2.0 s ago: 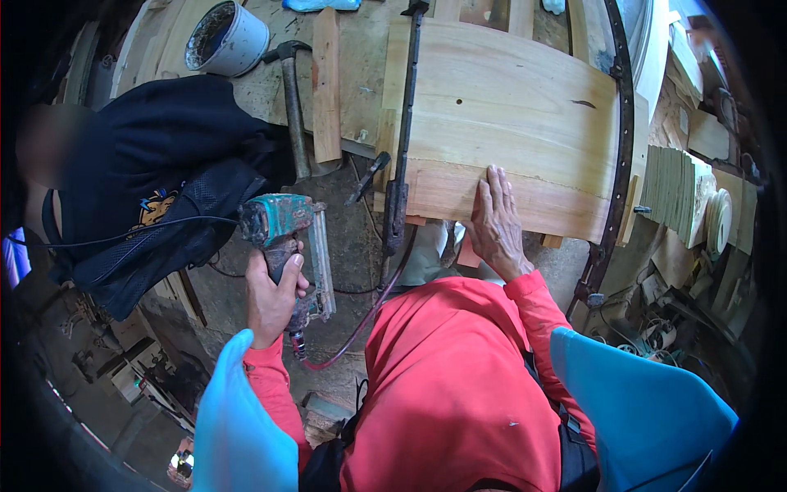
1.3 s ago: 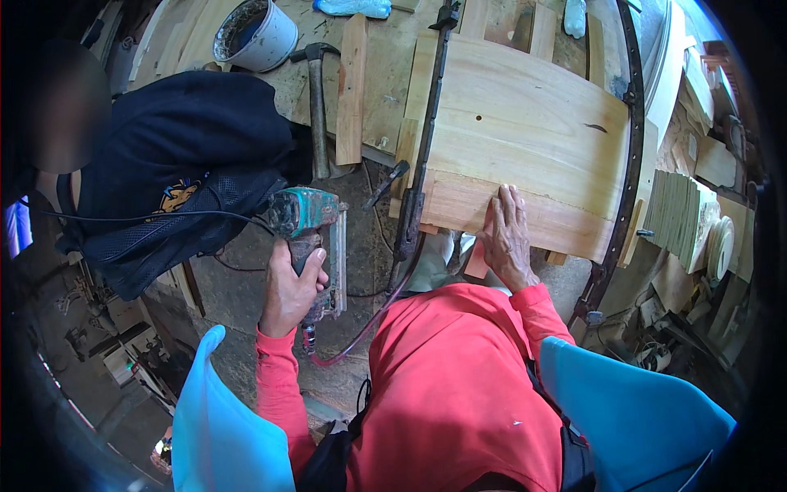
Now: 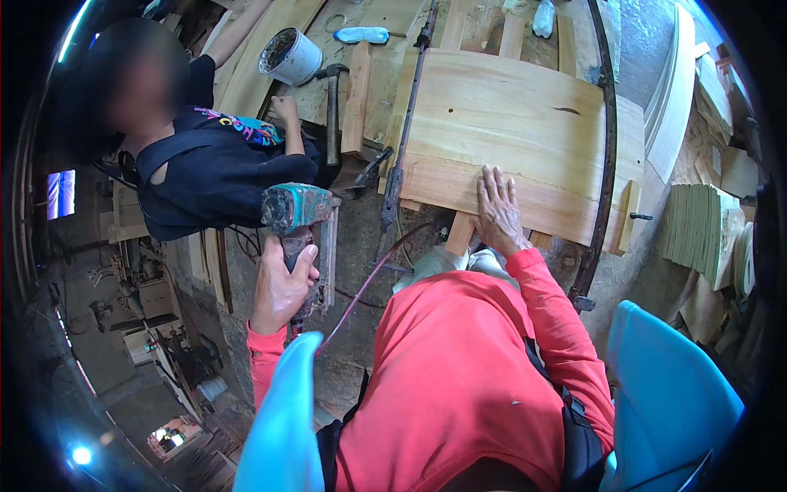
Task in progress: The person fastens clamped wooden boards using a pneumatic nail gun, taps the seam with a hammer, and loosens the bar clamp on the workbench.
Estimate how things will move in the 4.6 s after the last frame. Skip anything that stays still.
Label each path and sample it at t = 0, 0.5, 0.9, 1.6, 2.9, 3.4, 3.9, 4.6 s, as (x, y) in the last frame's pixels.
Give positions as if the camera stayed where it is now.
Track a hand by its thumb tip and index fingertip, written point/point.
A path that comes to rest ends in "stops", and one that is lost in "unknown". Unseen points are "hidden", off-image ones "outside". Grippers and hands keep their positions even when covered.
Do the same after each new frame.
teal pneumatic nail gun: (300, 234) (330, 232) (345, 226) (361, 231) (261, 169) (256, 184) (320, 118) (326, 108)
claw hammer with wooden handle: (333, 108) (333, 108) (333, 108) (333, 108) (333, 108) (331, 104) (332, 100) (346, 128)
left hand: (314, 245)/(302, 236) (341, 252)/(329, 231) (354, 245)/(344, 221) (363, 254)/(350, 238) (242, 164)/(252, 163) (240, 183)/(253, 181) (305, 109)/(313, 113) (310, 102)/(296, 109)
right hand: (475, 219)/(482, 178) (490, 223)/(504, 182) (494, 227)/(503, 187) (497, 235)/(500, 193) (347, 177)/(358, 175) (328, 138)/(331, 150) (352, 157)/(348, 166) (355, 192)/(351, 202)

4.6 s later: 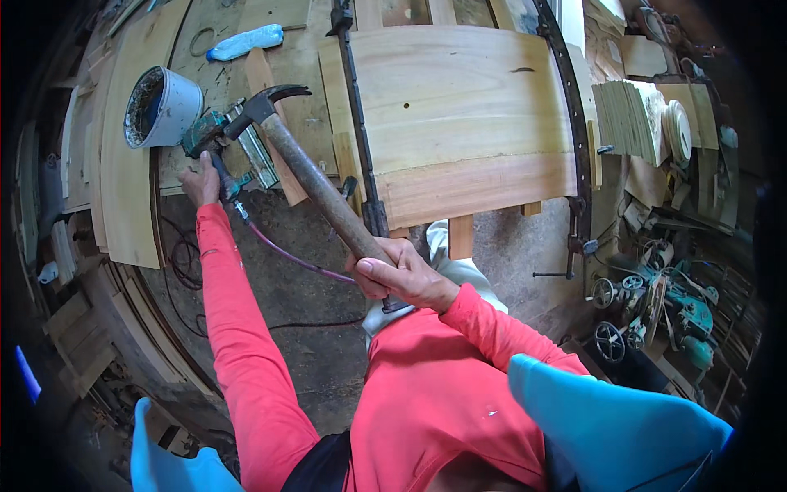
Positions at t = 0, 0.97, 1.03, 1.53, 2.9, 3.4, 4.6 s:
claw hammer with wooden handle: (314, 184) (439, 252) (443, 257) (438, 245) (476, 206) (430, 251) (411, 251)
left hand: (208, 151)/(192, 167) (440, 273)/(423, 260) (447, 272)/(425, 257) (435, 259)/(410, 230) (462, 231)/(467, 189) (420, 262)/(403, 222) (404, 262)/(383, 225)
right hand: (360, 262)/(353, 271) (450, 225)/(451, 181) (445, 219)/(443, 175) (459, 214)/(448, 180) (476, 203)/(466, 168) (444, 228)/(436, 183) (412, 221)/(380, 184)

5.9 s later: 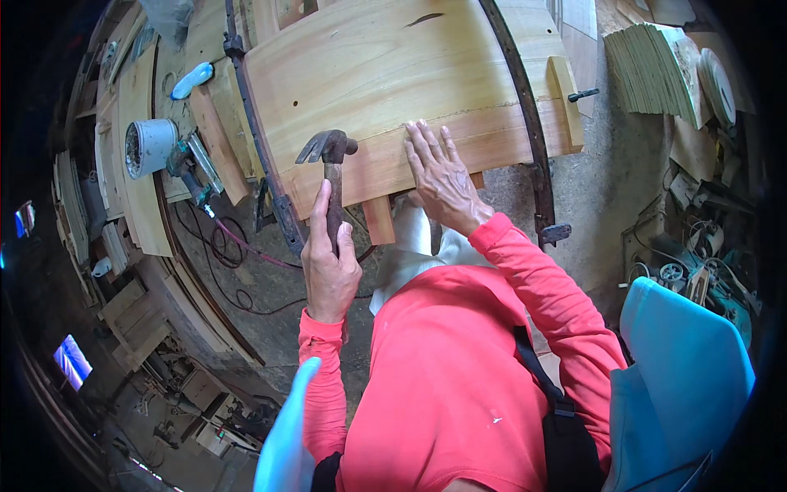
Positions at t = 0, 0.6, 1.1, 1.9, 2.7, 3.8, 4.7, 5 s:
claw hammer with wooden handle: (333, 203) (360, 188) (368, 185) (399, 171) (451, 137) (453, 139) (380, 185) (378, 206)
left hand: (341, 226)/(324, 184) (363, 215)/(353, 168) (371, 212)/(363, 164) (399, 199)/(396, 150) (438, 167)/(451, 121) (441, 167)/(456, 120) (383, 212)/(376, 163) (379, 232)/(372, 188)
right hand: (416, 185)/(408, 140) (438, 183)/(435, 135) (434, 185)/(425, 136) (466, 172)/(462, 122) (474, 170)/(481, 140) (468, 172)/(480, 139) (457, 166)/(453, 129) (456, 173)/(451, 137)

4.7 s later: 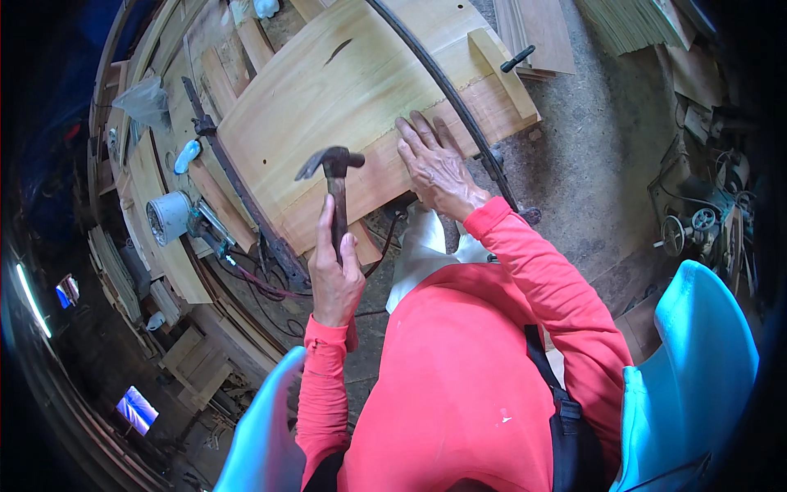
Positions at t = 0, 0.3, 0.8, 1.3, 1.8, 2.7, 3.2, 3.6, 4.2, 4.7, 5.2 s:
claw hammer with wooden handle: (337, 216) (346, 233) (344, 234) (343, 235) (345, 232) (349, 249) (348, 259) (340, 268) (301, 289) (299, 290) (303, 295)
left hand: (346, 239)/(328, 199) (353, 255)/(337, 219) (349, 257)/(334, 217) (348, 255)/(334, 214) (349, 256)/(334, 216) (357, 268)/(337, 235) (358, 274)/(336, 244) (350, 284)/(331, 255) (312, 301)/(288, 278) (310, 302)/(287, 281) (314, 308)/(290, 287)
right hand: (423, 173)/(406, 140) (424, 180)/(406, 148) (421, 182)/(415, 141) (426, 174)/(428, 125) (424, 177)/(434, 120) (406, 190)/(381, 153) (397, 191)/(369, 158) (388, 210)/(356, 180) (354, 223)/(323, 198) (346, 228)/(316, 206) (351, 229)/(321, 207)

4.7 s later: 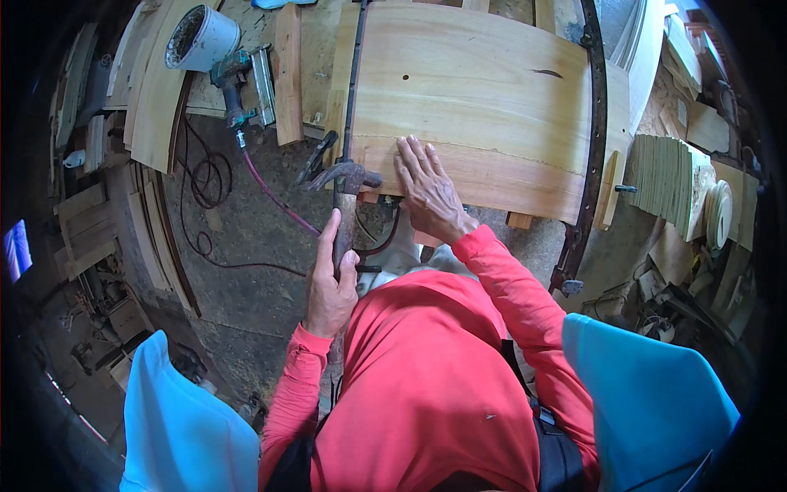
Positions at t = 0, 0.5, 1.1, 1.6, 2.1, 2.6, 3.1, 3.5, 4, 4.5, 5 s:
claw hammer with wooden handle: (343, 231) (344, 240) (388, 177) (381, 175) (381, 166) (372, 167) (356, 176) (284, 241) (284, 248) (278, 167) (306, 63)
left hand: (349, 253)/(334, 213) (349, 261)/(334, 222) (383, 211)/(385, 165) (383, 205)/(385, 158) (377, 195)/(378, 148) (371, 199)/(367, 153) (361, 202)/(354, 159) (302, 259)/(275, 227) (298, 267)/(270, 241) (292, 171)/(269, 155) (317, 66)/(299, 47)
right hand: (412, 196)/(400, 156) (415, 200)/(404, 160) (443, 198)/(434, 158) stops

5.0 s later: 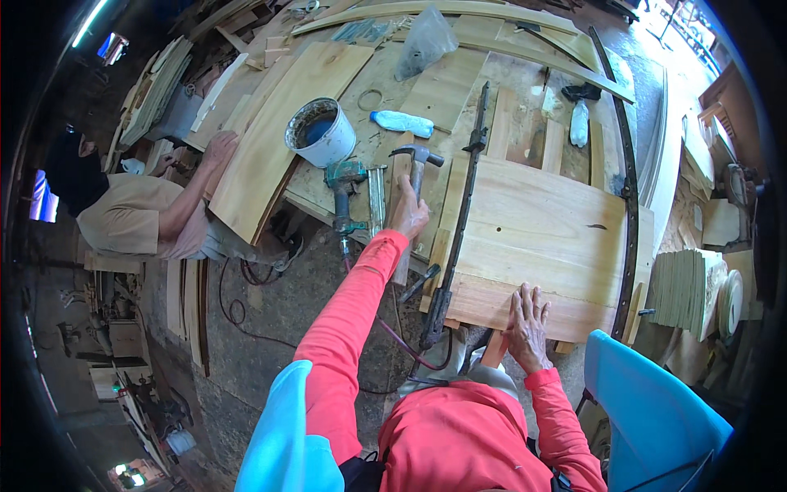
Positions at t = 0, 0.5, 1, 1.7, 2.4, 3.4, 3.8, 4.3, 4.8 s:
left hand: (422, 199)/(409, 176) (419, 190)/(410, 170) (413, 325)/(404, 307) (405, 307)/(385, 294) (410, 311)/(390, 302) (402, 308)/(378, 295) (426, 319)/(412, 318) (432, 319)/(416, 319) (440, 335)/(422, 328)

